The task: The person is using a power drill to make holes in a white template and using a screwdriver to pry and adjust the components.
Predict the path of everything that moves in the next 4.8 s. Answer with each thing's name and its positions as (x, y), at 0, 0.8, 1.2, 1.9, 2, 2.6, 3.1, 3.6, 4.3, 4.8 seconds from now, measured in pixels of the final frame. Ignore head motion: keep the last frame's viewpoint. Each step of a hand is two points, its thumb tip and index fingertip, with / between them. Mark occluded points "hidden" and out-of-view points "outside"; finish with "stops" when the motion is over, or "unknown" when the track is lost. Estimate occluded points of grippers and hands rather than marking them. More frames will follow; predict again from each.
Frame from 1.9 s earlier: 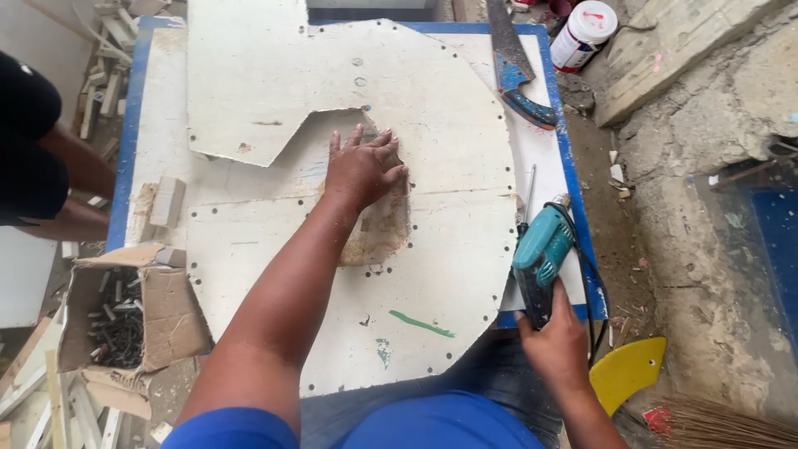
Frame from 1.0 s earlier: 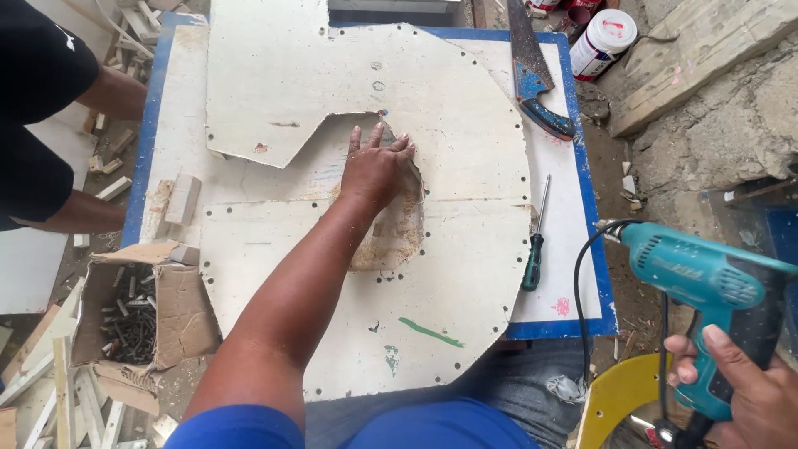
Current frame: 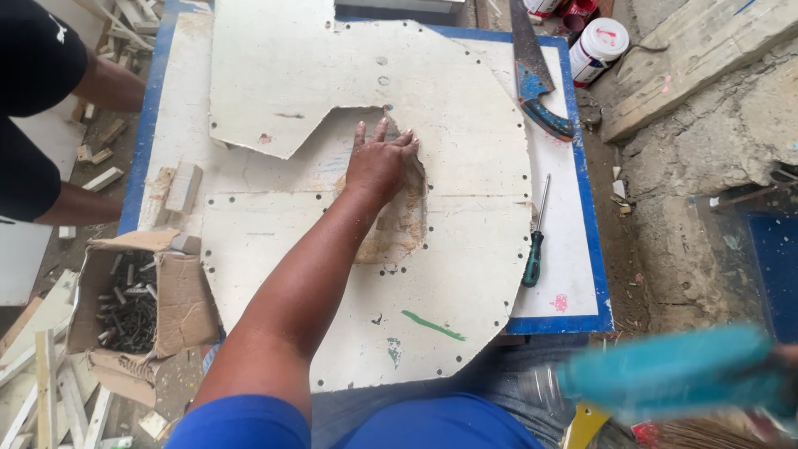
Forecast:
teal corded power drill: (673, 372) (516, 136) (501, 134) (491, 117) (487, 114) (475, 109) (469, 105) (471, 108) (465, 110) (469, 98)
left hand: (394, 162)/(415, 143) (433, 183)/(415, 144) stops
right hand: outside/(758, 348) (526, 156)/(541, 99) (506, 155)/(525, 93) (502, 133)/(503, 75) (497, 135)/(496, 75) (489, 131)/(483, 66) (483, 121)/(473, 70) (483, 126)/(474, 75) (477, 129)/(466, 77) (483, 118)/(475, 59)

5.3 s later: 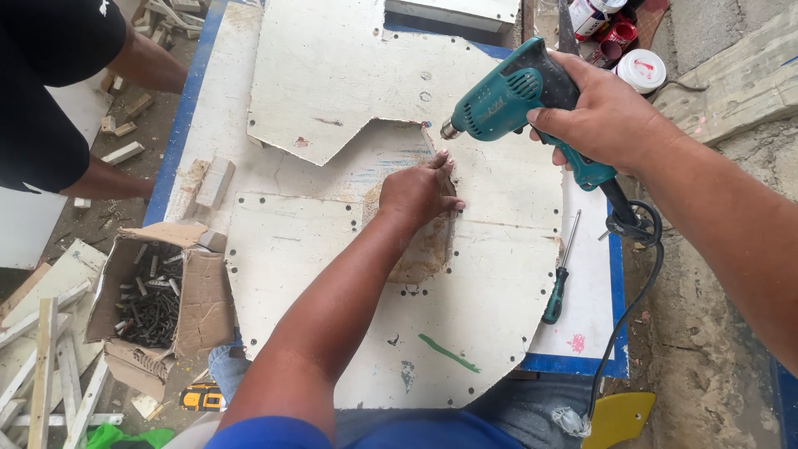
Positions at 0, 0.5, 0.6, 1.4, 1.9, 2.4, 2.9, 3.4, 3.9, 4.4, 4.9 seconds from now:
teal corded power drill: (526, 95) (511, 87) (512, 86) (484, 78) (480, 79) (478, 80) (484, 83) (550, 50) (515, 144) stops
right hand: (532, 112)/(547, 50) (516, 104)/(528, 45) (516, 102)/(526, 45) (490, 93)/(491, 36) (491, 94)/(489, 41) (488, 96)/(484, 48) (493, 112)/(490, 76) (555, 103)/(555, 27) (535, 180)/(532, 139) (500, 174)/(516, 145) (189, 289)/(174, 292)

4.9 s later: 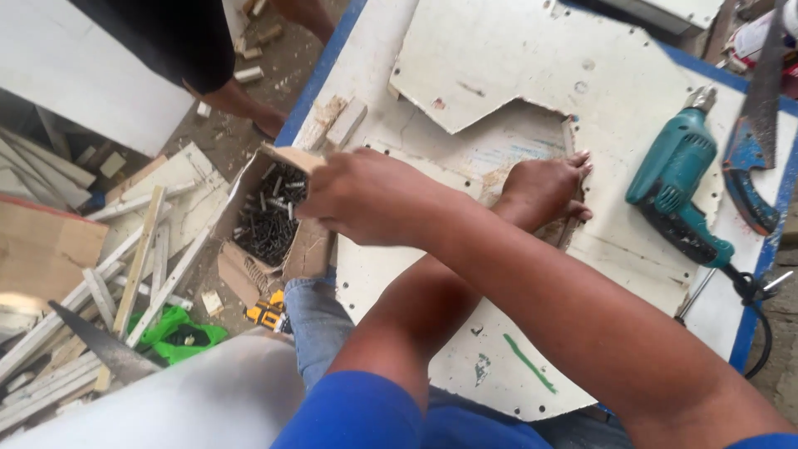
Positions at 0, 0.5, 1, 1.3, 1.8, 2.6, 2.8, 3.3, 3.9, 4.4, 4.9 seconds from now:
left hand: (588, 215)/(589, 169) (598, 212)/(597, 166) (604, 218)/(605, 164) (600, 211)/(599, 166) (596, 215)/(598, 170) (585, 211)/(599, 161) (584, 209)/(600, 160) (582, 207)/(596, 163) (586, 193)/(597, 160) (606, 196)/(599, 169) (586, 210)/(594, 165)
right hand: (317, 222)/(303, 219) (263, 205)/(262, 220) (282, 227)/(273, 234) (272, 215)/(274, 221) (296, 185)/(289, 190) (595, 176)/(598, 168) (596, 178)/(598, 168) (593, 179)/(602, 182) (594, 177)/(605, 191) (408, 166)/(398, 153) (252, 220)/(262, 226)

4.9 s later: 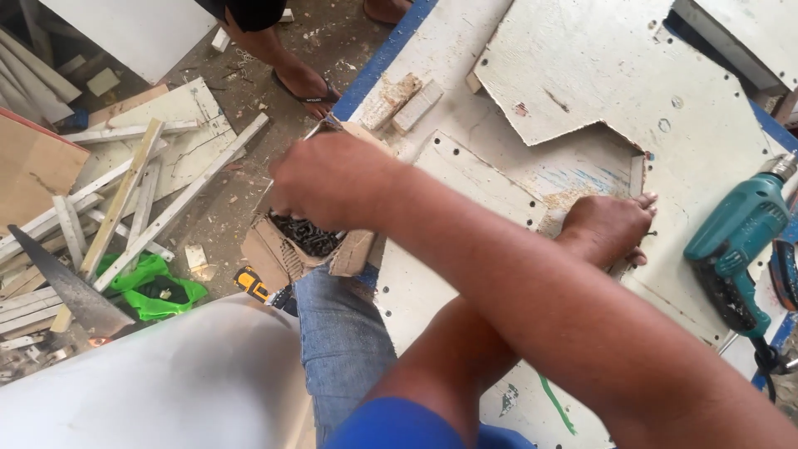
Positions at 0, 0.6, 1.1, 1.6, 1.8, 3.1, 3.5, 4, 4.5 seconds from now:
green-handled screwdriver: (712, 389) (712, 389) (712, 389) (712, 389) (712, 389) (712, 389) (712, 389) outside outside
small black screw: hidden hidden (667, 160) (650, 166) (649, 165) (659, 167) stops
right hand: (295, 202)/(305, 211) (307, 214)/(304, 219) (658, 152)/(658, 137) (653, 161)/(648, 154) (652, 161)/(647, 155) (701, 183)/(696, 196) (709, 404)/(719, 392) outside outside

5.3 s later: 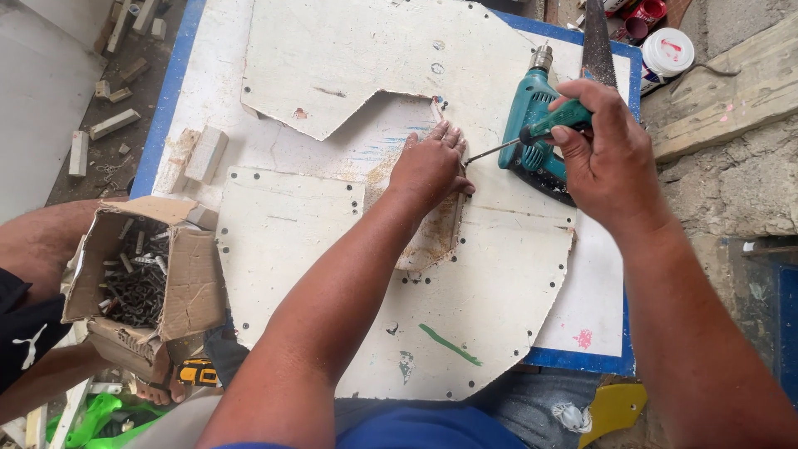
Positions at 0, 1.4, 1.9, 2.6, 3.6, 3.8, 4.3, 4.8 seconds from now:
green-handled screwdriver: (530, 135) (525, 114) (523, 115) (518, 114) (521, 119) (516, 117) (523, 123) (525, 122)
right hand: (559, 126)/(566, 90) (545, 92)/(529, 46) (531, 85)/(541, 42) (527, 68)/(521, 40) (528, 76)/(541, 54) (533, 80)/(532, 69) (537, 96)/(538, 53) (534, 74)/(540, 55)

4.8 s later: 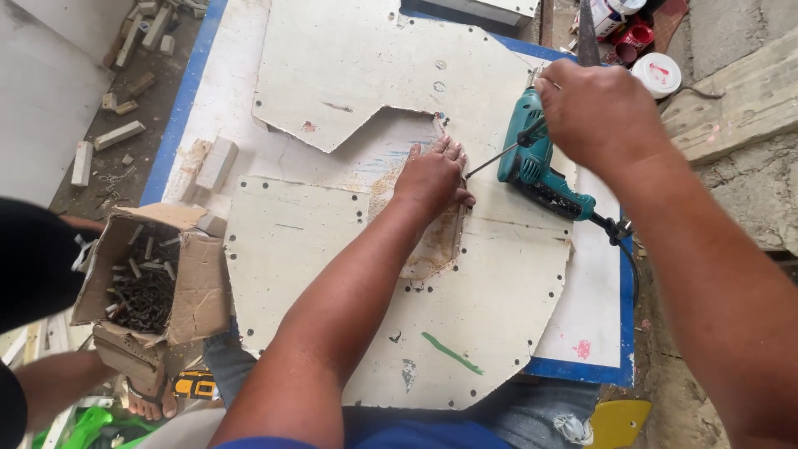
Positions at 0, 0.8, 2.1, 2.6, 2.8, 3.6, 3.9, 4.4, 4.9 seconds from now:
green-handled screwdriver: (524, 138) (515, 140) (519, 138) (525, 130) (512, 138) stops
right hand: (532, 94)/(537, 77) (526, 123)/(524, 82) (536, 129)/(531, 97) (532, 107)/(560, 105) (534, 130)/(511, 96) (514, 108)/(541, 91) (519, 114)/(548, 97) (521, 129)/(514, 99) (513, 108)/(539, 95)

